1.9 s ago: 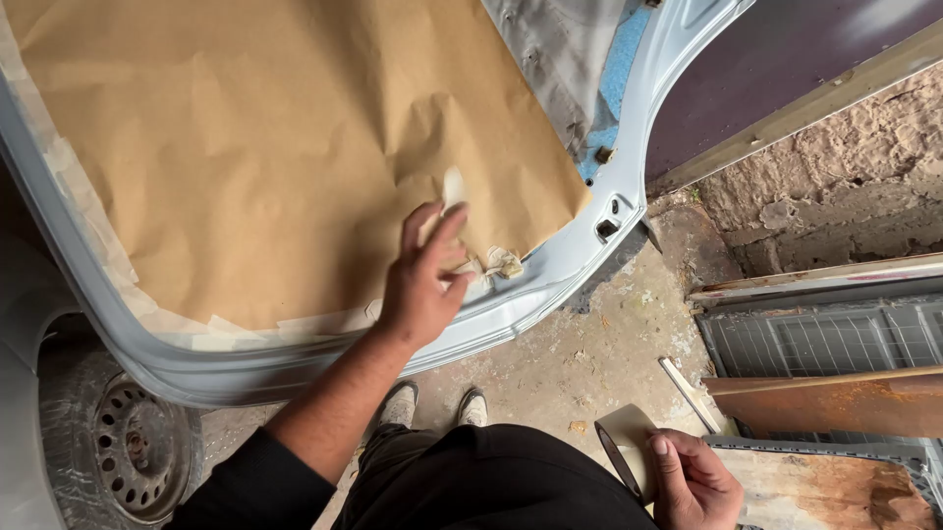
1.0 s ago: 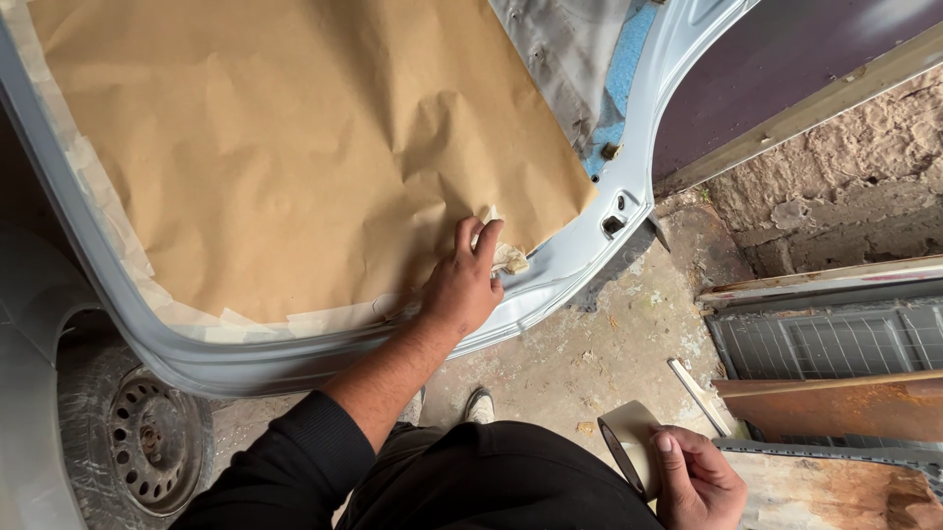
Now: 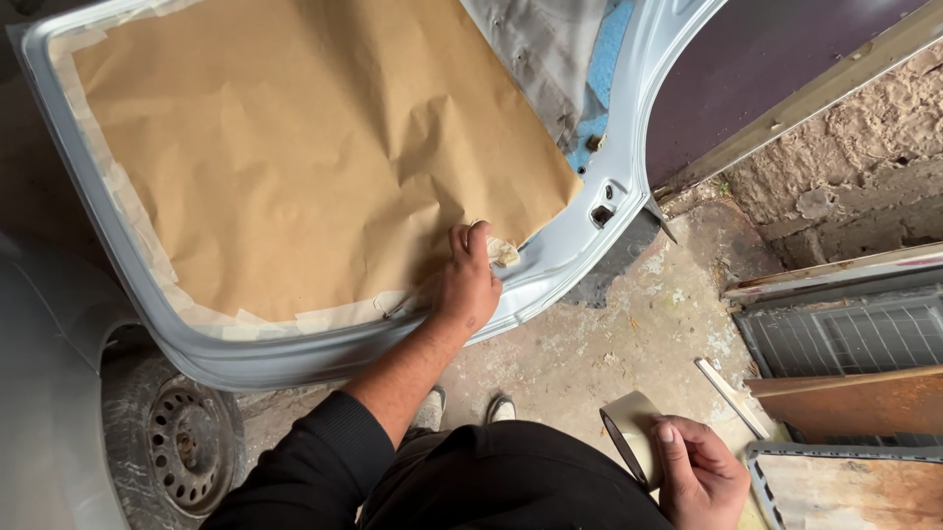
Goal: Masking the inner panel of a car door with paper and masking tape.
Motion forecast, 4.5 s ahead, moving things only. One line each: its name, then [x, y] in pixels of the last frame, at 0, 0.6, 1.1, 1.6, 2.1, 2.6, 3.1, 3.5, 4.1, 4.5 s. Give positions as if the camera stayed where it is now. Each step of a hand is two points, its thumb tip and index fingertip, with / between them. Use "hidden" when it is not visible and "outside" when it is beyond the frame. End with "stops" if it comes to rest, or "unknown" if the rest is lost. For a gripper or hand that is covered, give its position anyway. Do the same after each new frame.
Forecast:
roll of masking tape: [632, 439] [635, 443] [636, 439] [636, 436] [636, 438] [632, 436] [614, 425] [616, 431] [628, 433] [617, 427]
short strip of masking tape: hidden [472, 234] [480, 232] [482, 234] [473, 237] [469, 239] [474, 237] [466, 225] [466, 237] [470, 261]
left hand: [482, 279]/[486, 229] [473, 277]/[477, 223] [472, 269]/[487, 222] [459, 260]/[485, 225] [476, 283]/[479, 227] [479, 281]/[476, 232] [488, 280]/[474, 226] [468, 249]/[473, 216] [459, 252]/[461, 238] [467, 280]/[476, 247]
right hand: [665, 431]/[659, 427] [667, 437]/[662, 431] [668, 432]/[663, 427] [668, 428]/[664, 422] [669, 431]/[666, 425] [666, 427]/[662, 423] [636, 418]/[634, 410] [641, 421]/[638, 414] [656, 423]/[653, 416] [645, 418]/[637, 408]

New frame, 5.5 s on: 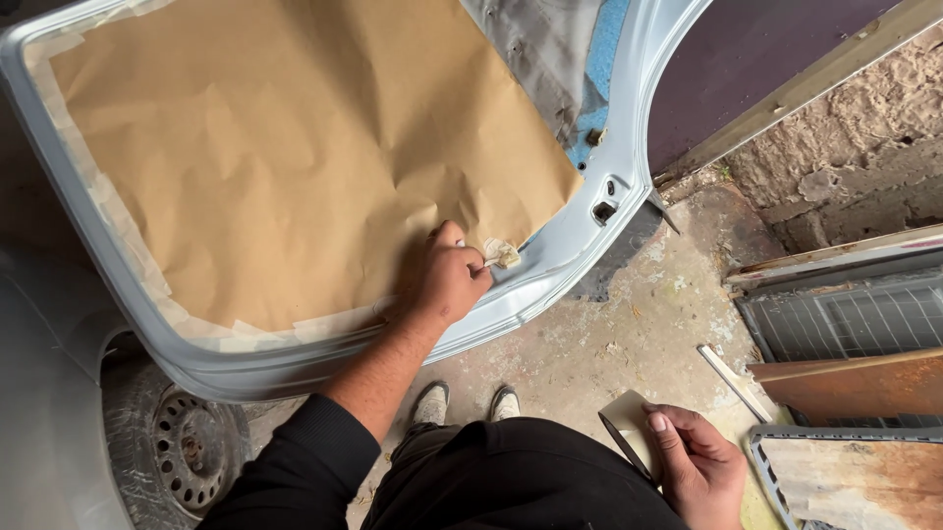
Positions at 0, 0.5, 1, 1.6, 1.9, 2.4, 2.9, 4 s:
roll of masking tape: [631, 434] [630, 438] [630, 438] [628, 434] [629, 433] [569, 408] [529, 407] outside
short strip of masking tape: [461, 246] [466, 259] [474, 251] [478, 254] [475, 254] [548, 324] [531, 339] [629, 477]
left hand: [483, 272]/[477, 279] [479, 283]/[474, 272] [471, 267]/[481, 249] [462, 268]/[491, 245] [450, 267]/[483, 242] [541, 333]/[548, 300] [506, 328]/[475, 301] [613, 505]/[609, 432]
right hand: [656, 425]/[650, 418] [657, 428]/[649, 420] [656, 428]/[651, 420] [654, 426]/[647, 418] [655, 425]/[648, 420] [561, 358]/[553, 381] [558, 377]/[552, 390] [673, 492]/[660, 492]

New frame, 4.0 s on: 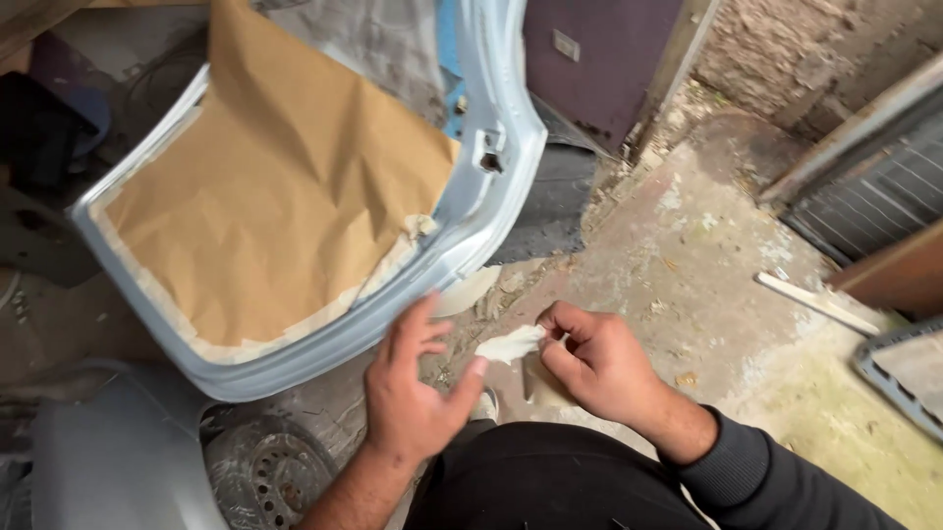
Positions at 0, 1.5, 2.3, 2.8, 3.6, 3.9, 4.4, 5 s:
roll of masking tape: [545, 383] hidden outside outside hidden hidden hidden hidden
short strip of masking tape: [510, 344] [403, 232] [402, 234] [403, 235] [404, 235] [398, 240] hidden hidden
left hand: [479, 360]/[434, 293] [406, 246]/[388, 246] [411, 245]/[404, 238] [406, 248]/[411, 240] [402, 248]/[407, 251] [410, 251]/[401, 249] [411, 241]/[420, 240] [418, 246]/[416, 234]
right hand: [551, 347]/[542, 351] [635, 478]/[661, 482] [642, 477]/[668, 486] [640, 476]/[667, 488] [643, 483]/[673, 500] [640, 481]/[670, 496] [636, 463]/[668, 475] [638, 482]/[668, 497]

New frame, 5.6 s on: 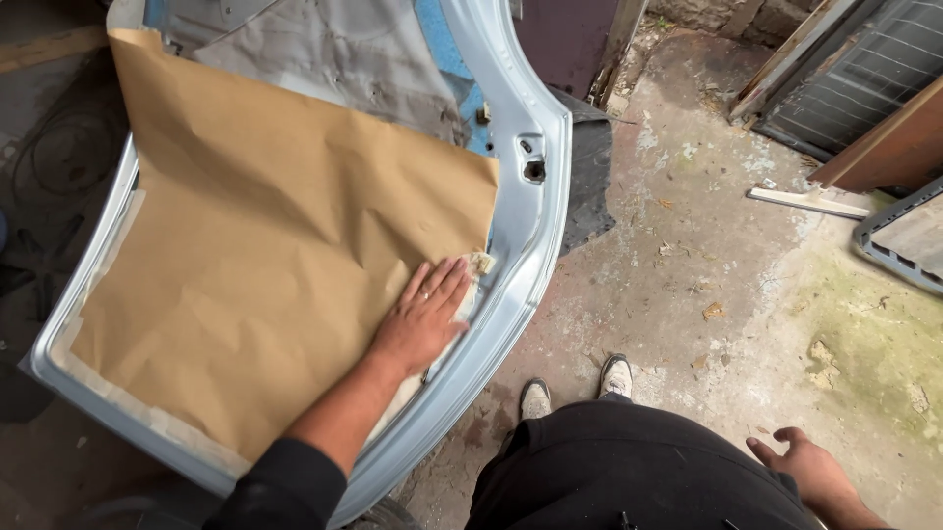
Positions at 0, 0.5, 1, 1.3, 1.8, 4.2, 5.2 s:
sheet of brown masking paper: [277, 244] [277, 244] [277, 244] [277, 244] [272, 237] [295, 264] [293, 277]
left hand: [469, 322]/[466, 270] [461, 301]/[461, 260] [481, 268]/[490, 218] [480, 259]/[485, 163] [486, 180]/[487, 183] [488, 232]/[479, 212] [480, 184]/[465, 177]
right hand: [754, 443]/[782, 445] [752, 451]/[781, 454] [757, 421]/[780, 418] [783, 382]/[765, 387] [763, 300]/[745, 307] unknown

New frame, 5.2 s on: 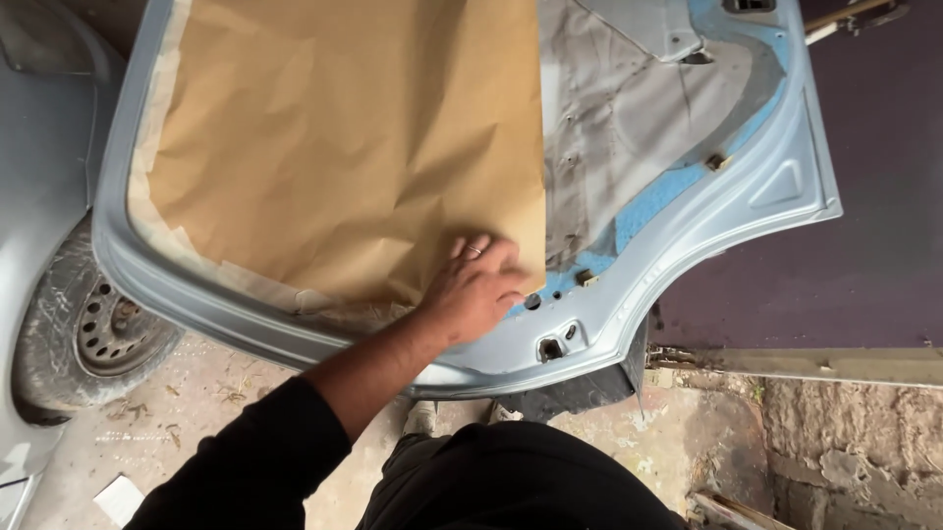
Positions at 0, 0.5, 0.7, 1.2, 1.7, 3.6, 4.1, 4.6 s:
left hand: [517, 297]/[519, 280] [531, 297]/[539, 253] [529, 295]/[526, 282] [487, 305]/[495, 293] [467, 309]/[469, 297] [473, 311]/[498, 294] [467, 321]/[490, 302] [452, 326]/[468, 309]

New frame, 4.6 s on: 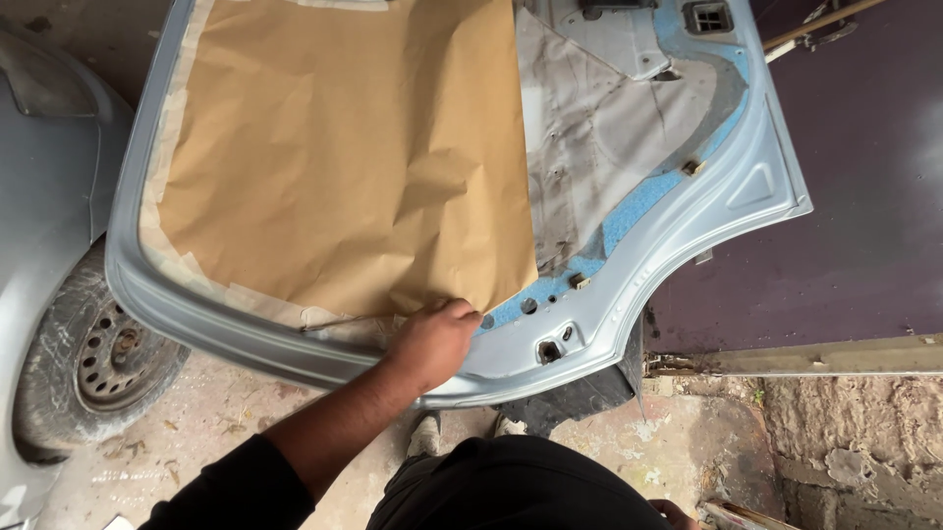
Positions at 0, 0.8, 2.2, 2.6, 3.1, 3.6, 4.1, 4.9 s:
roll of masking tape: hidden hidden [483, 424] [455, 432] [508, 426] [598, 430] [619, 450] [331, 448]
sheet of brown masking paper: [358, 159] [381, 163] stops
left hand: [460, 332]/[475, 315] [540, 356]/[547, 273] [441, 404]/[440, 398] [401, 426]/[394, 391] [454, 431]/[444, 412] [560, 454]/[545, 413] [581, 443]/[582, 456] [157, 505]/[164, 505]
right hand: [649, 508]/[641, 497] [653, 510]/[644, 498] [509, 465]/[495, 376] [484, 465]/[463, 379] [539, 456]/[520, 373] [627, 470]/[609, 395] [638, 483]/[612, 400] [296, 450]/[292, 452]

